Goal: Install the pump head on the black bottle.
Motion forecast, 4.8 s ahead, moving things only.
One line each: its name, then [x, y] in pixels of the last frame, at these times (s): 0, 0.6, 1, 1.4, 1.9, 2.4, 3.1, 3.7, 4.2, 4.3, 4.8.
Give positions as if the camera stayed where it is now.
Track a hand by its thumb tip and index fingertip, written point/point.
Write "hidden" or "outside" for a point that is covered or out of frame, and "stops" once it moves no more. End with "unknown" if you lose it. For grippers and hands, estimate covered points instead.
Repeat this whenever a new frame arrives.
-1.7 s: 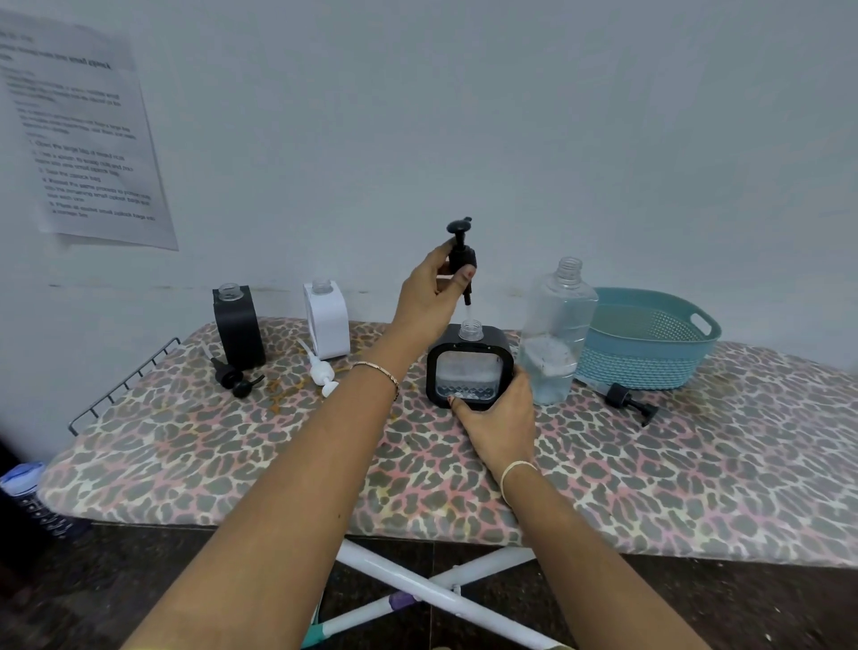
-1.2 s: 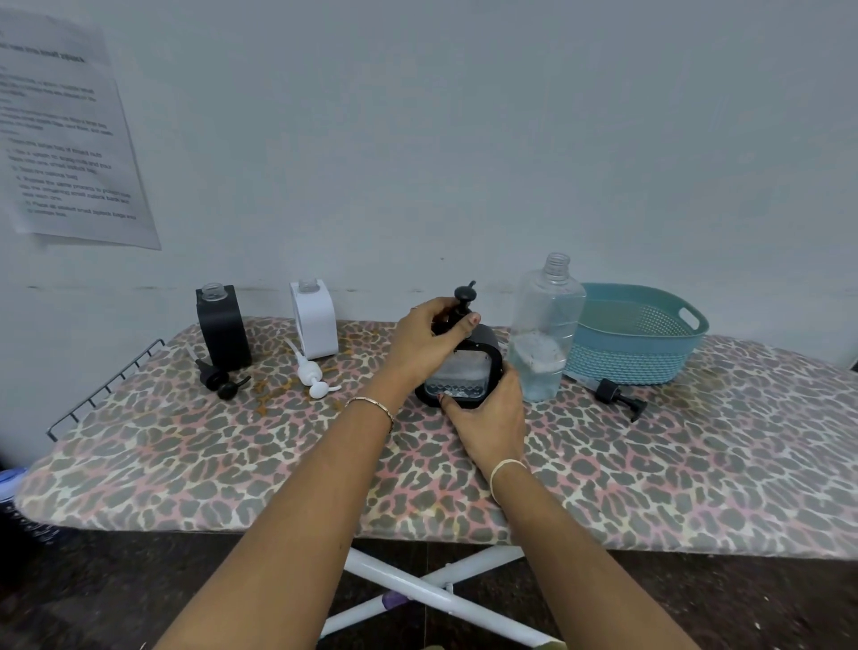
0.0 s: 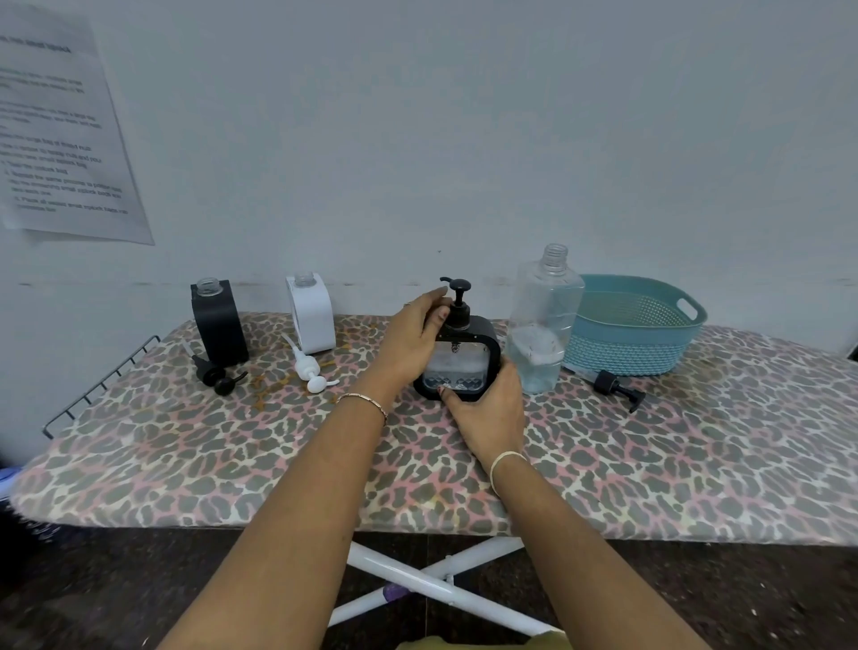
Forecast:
black pump head: [459, 306] [457, 302] [457, 304] [455, 304] [456, 305] [453, 305] [456, 306] [455, 304] [456, 305] [458, 308] [536, 307]
black square bottle with clear window: [459, 363] [460, 363] [460, 363] [460, 364] [460, 364] [459, 364] [460, 364] [458, 363] [459, 363] [461, 366] [535, 385]
left hand: [445, 306]/[443, 289] [473, 307]/[455, 303] [486, 305]/[460, 305] [473, 311]/[448, 305] [484, 310]/[455, 301] [471, 315]/[458, 311] [478, 312]/[451, 313] [471, 315]/[456, 308] [471, 316]/[458, 310] [471, 319]/[460, 312] [551, 318]/[535, 310]
right hand: [443, 388]/[492, 357] [445, 388]/[489, 359] [443, 389]/[482, 362] [445, 390]/[484, 365] [446, 390]/[484, 364] [445, 388]/[485, 365] [447, 387]/[487, 362] [447, 388]/[487, 364] [450, 380]/[494, 344] [453, 376]/[496, 340] [529, 369]/[548, 333]

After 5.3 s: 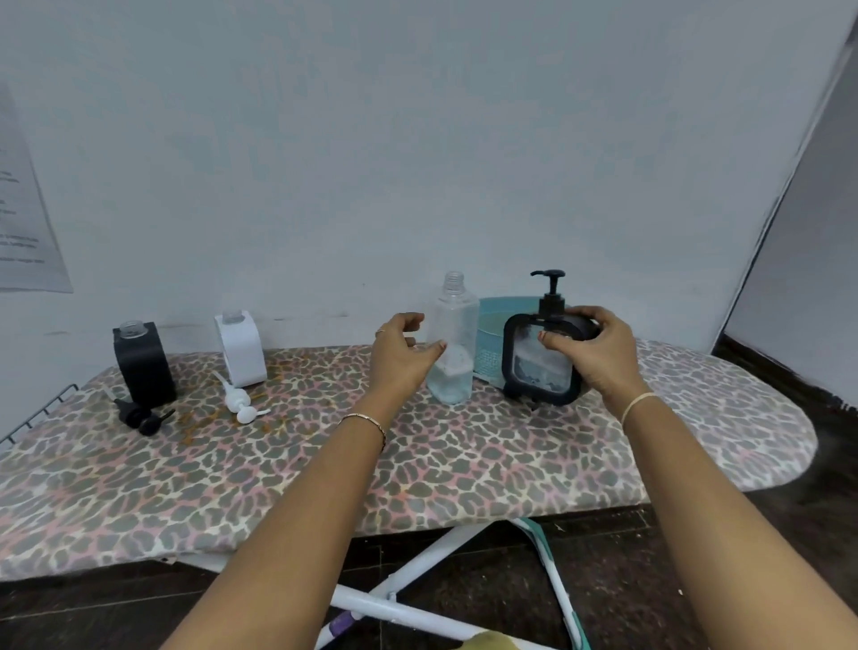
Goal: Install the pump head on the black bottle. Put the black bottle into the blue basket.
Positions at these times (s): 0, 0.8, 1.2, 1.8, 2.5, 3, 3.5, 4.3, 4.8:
black pump head: [551, 295] [551, 263] [551, 295] stops
black square bottle with clear window: [544, 357] [545, 308] [544, 328] [546, 326] stops
white square bottle with clear window: [241, 348] [241, 348] [241, 348] [241, 348] [241, 348] [241, 348] [240, 340] [341, 375] [365, 389]
left hand: [444, 340]/[420, 315] [476, 351]/[429, 313] [477, 352]/[431, 314] [479, 354]/[431, 315] [360, 370]/[333, 342] [255, 353]/[207, 335] [268, 340]/[231, 336] [342, 379]/[326, 357] [379, 394]/[344, 366]
right hand: [539, 335]/[565, 312] [535, 285]/[557, 272] [536, 314]/[562, 306] [536, 312]/[568, 303] [403, 375]/[409, 378] [311, 377]/[310, 373] [319, 367]/[316, 363] [333, 396]/[371, 348] [361, 407]/[402, 367]

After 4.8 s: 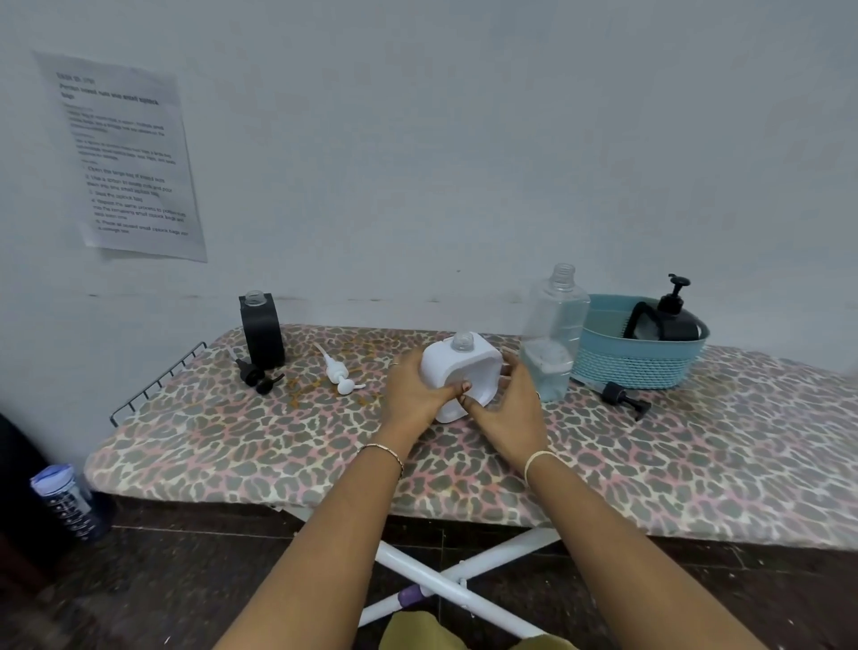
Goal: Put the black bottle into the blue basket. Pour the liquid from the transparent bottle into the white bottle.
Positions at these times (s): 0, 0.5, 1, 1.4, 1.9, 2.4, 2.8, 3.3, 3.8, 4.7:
large transparent bottle: [552, 335] [552, 335] [552, 333] [533, 332] [523, 331] [526, 326] [528, 326] [531, 332] [531, 332] [529, 323]
white square bottle with clear window: [461, 375] [458, 368] [455, 364] [444, 359] stops
left hand: [476, 383]/[441, 351] [461, 373]/[436, 343] [456, 373]/[422, 325] [444, 378]/[407, 325] [435, 380]/[398, 326] [433, 381]/[395, 326] [440, 380]/[404, 329] stops
right hand: [457, 393]/[499, 358] [533, 356]/[588, 337] [518, 331]/[569, 320] [507, 341]/[535, 310] [521, 348]/[510, 297] [530, 342]/[506, 290] [531, 341]/[507, 290] [531, 342]/[507, 296] [529, 338]/[506, 300] [525, 324]/[501, 292]

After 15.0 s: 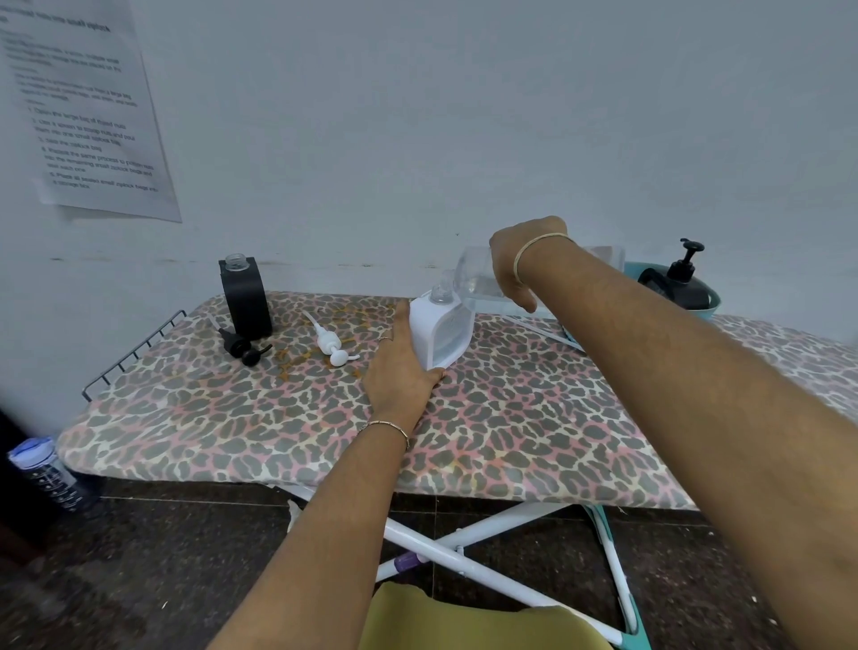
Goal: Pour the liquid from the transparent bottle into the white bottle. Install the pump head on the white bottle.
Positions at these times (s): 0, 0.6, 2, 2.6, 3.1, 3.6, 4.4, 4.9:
large transparent bottle: [532, 276] [532, 275] [530, 313] [523, 299] stops
white pump head: [328, 342] [328, 342] [328, 342] [328, 342] [328, 342] [328, 342] [334, 353] [365, 291]
left hand: [446, 367]/[398, 299] [446, 368]/[398, 299] [444, 359]/[399, 298] [433, 365]/[408, 294] [432, 364]/[413, 298] [390, 365]/[386, 327] [323, 351]/[343, 327] [363, 302]/[363, 280]
right hand: [527, 283]/[509, 268] [527, 283]/[511, 267] [511, 336]/[514, 286] [493, 310]/[530, 273] [493, 311]/[536, 285] [493, 338]/[565, 327] [410, 370]/[494, 333] [412, 372]/[493, 333]

